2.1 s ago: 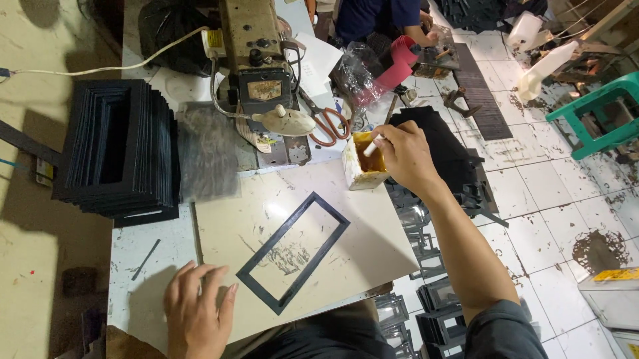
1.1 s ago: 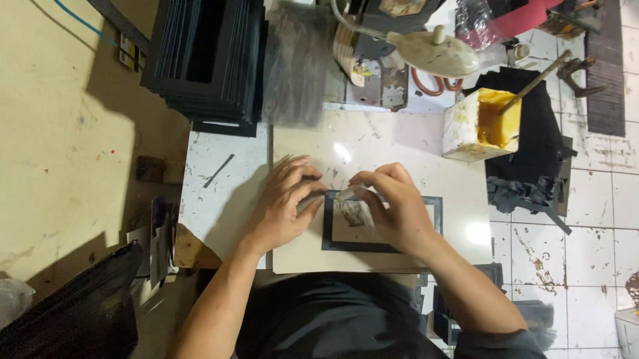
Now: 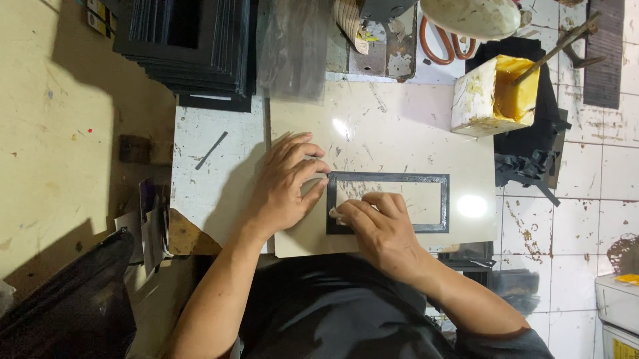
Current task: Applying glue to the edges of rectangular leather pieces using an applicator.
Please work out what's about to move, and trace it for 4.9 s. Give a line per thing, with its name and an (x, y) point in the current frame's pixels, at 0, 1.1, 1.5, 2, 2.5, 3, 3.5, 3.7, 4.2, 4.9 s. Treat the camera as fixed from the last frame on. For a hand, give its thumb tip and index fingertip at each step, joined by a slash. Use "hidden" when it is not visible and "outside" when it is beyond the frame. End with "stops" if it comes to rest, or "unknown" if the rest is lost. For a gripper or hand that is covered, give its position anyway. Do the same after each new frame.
small white glue applicator stick: (341, 213) (412, 94) (426, 93) stops
black rectangular leather frame: (387, 203) (388, 210) (386, 212) (367, 215) stops
clear plastic sheet: hidden hidden hidden (315, 35) (320, 33) (391, 236) (372, 219) (372, 218) (368, 215) (367, 211)
left hand: (326, 183)/(324, 173) (325, 182)/(322, 176) (322, 186)/(320, 182) (322, 98)/(309, 56) (314, 80)/(309, 77) (308, 253)/(313, 243) (314, 237)/(312, 245) (316, 233)/(311, 244) (316, 229)/(305, 242) (314, 230)/(306, 237)
right hand: (354, 223)/(342, 207) (410, 129)/(405, 104) (452, 192)/(453, 176) (436, 193)/(435, 177) (441, 193)/(438, 178) (448, 229)/(441, 223) (430, 211)/(426, 197) (429, 209)/(431, 191) (425, 205)/(440, 197) (426, 202)/(441, 198)

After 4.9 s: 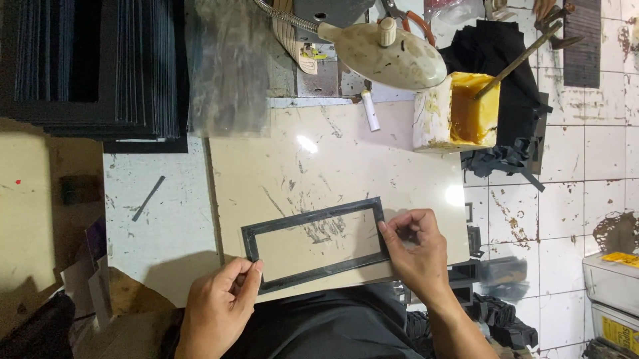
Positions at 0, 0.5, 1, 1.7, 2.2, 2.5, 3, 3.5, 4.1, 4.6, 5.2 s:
left hand: (260, 269)/(253, 277) (260, 269)/(251, 278) (260, 270)/(252, 280) (257, 265)/(249, 282) (282, 286)/(274, 274) (323, 302)/(312, 271) (278, 307)/(271, 283) (270, 307)/(253, 284) (263, 265)/(250, 245) (289, 250)/(279, 221) (345, 243)/(339, 215)
right hand: (382, 226)/(398, 221) (381, 226)/(396, 221) (380, 227)/(395, 222) (375, 227)/(395, 220) (357, 251)/(391, 216) (331, 262)/(355, 230) (391, 247)/(423, 216) (263, 274)/(271, 213) (252, 229)/(267, 180) (307, 216)/(330, 180) (363, 204)/(393, 177)

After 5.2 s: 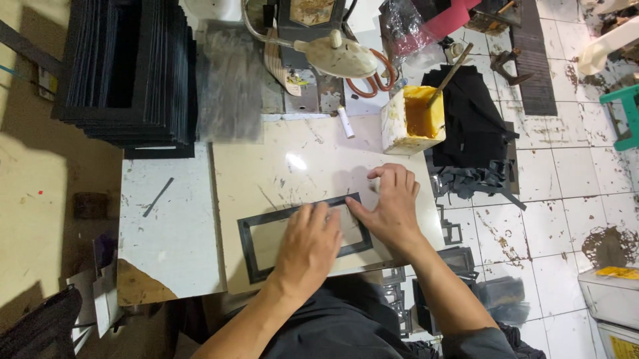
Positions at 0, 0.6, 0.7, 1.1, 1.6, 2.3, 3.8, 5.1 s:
small white glue applicator stick: (345, 123) (345, 123) (345, 123) (345, 123) (345, 123) (345, 123) (345, 123) (355, 167)
black rectangular leather frame: (305, 237) (304, 235) (304, 234) (296, 235) (282, 239) (517, 259) hidden hidden
clear plastic sheet: (305, 237) (304, 235) (304, 234) (296, 235) (282, 239) (517, 259) hidden hidden
left hand: (337, 233)/(329, 208) (353, 241)/(340, 203) (352, 240)/(339, 202) (306, 227)/(292, 193) (248, 231)/(236, 206) (367, 220)/(361, 174) (340, 218)/(346, 203) (128, 122)/(122, 106)
right hand: (351, 201)/(374, 175) (358, 207)/(379, 174) (359, 217)/(377, 181) (321, 216)/(333, 175) (332, 293)/(349, 228) (543, 274)/(544, 265) (446, 240)/(440, 229) (362, 174)/(363, 165)

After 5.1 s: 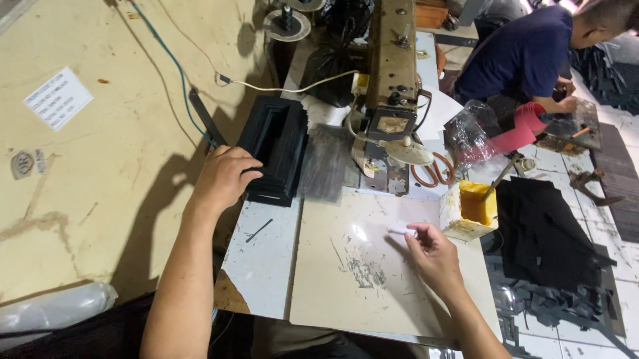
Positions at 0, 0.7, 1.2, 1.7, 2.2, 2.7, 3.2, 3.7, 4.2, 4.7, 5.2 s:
small white glue applicator stick: (402, 231) (481, 205) (471, 203) (481, 210) (443, 211) (369, 208) (368, 211) (364, 233) (364, 266) (363, 293) (483, 214)
black rectangular leather frame: (267, 135) (373, 260) (370, 263) (377, 257) (377, 257) (377, 257) (377, 257) (377, 257) (377, 257) (377, 257) (371, 252)
left hand: (259, 174)/(257, 166) (355, 219)/(358, 209) (346, 254)/(343, 218) (349, 248)/(350, 210) (351, 248)/(352, 205) (352, 247)/(348, 199) (352, 245)/(347, 198) (350, 243)/(347, 199) (353, 245)/(347, 201) (353, 245)/(348, 202) (365, 283)/(366, 252)
right hand: (408, 237)/(409, 231) (486, 204)/(489, 195) (473, 200)/(476, 194) (485, 203)/(484, 205) (464, 208)/(462, 200) (374, 206)/(374, 203) (372, 210)/(372, 207) (372, 237)/(370, 228) (369, 277)/(366, 263) (369, 310)/(364, 294) (492, 218)/(492, 211)

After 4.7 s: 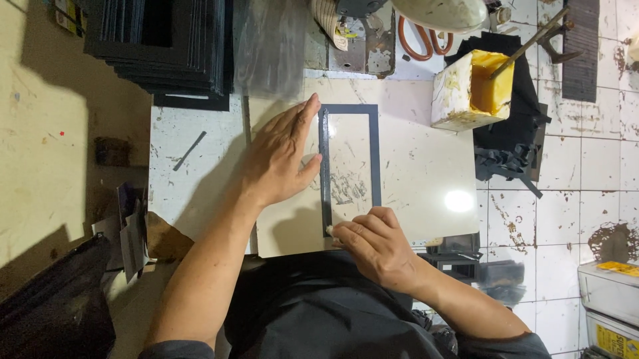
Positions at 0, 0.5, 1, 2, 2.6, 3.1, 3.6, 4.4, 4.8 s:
small white glue applicator stick: (335, 231) (510, 124) (493, 85) (359, 144) (328, 144) (333, 184) (461, 126) (484, 88) (464, 134)
black rectangular leather frame: (350, 171) (343, 167) (345, 181) (372, 165) (376, 166) (373, 161) (373, 156) (346, 169) (350, 169)
left hand: (317, 157)/(310, 96) (334, 206)/(336, 168) (276, 203)/(284, 187) (311, 172)/(305, 142) (310, 174)/(308, 146) (312, 171)/(306, 144) (320, 172)/(318, 141) (313, 168)/(298, 120) (311, 143)/(305, 89)
right hand: (341, 241)/(336, 227) (520, 128)/(524, 118) (496, 80)/(501, 73) (369, 147)/(366, 133) (335, 146)/(332, 132) (343, 189)/(335, 176) (461, 140)/(464, 123) (495, 79)/(498, 71) (474, 122)/(467, 113)

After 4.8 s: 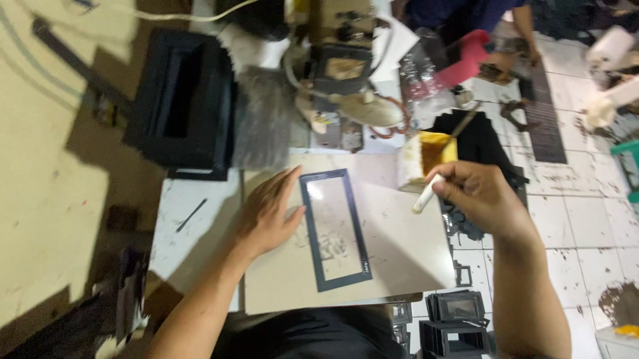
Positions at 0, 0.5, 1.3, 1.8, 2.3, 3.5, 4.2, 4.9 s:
small white glue applicator stick: (427, 193) (317, 172) (316, 200) (326, 244) (328, 279) (441, 154) (337, 221) (316, 231)
black rectangular leather frame: (334, 229) (328, 224) (328, 224) (328, 224) (328, 224) (348, 225) (351, 241) (351, 241)
left hand: (302, 208)/(294, 165) (303, 212)/(293, 164) (301, 211)/(293, 166) (303, 212)/(294, 167) (300, 210)/(295, 166) (302, 257)/(287, 218) (295, 224)/(293, 193) (303, 225)/(294, 190)
right hand: (433, 183)/(427, 176) (322, 168)/(321, 164) (324, 198)/(320, 187) (333, 247)/(327, 236) (338, 288)/(328, 274) (445, 148)/(448, 140) (345, 223)/(342, 212) (323, 233)/(319, 222)

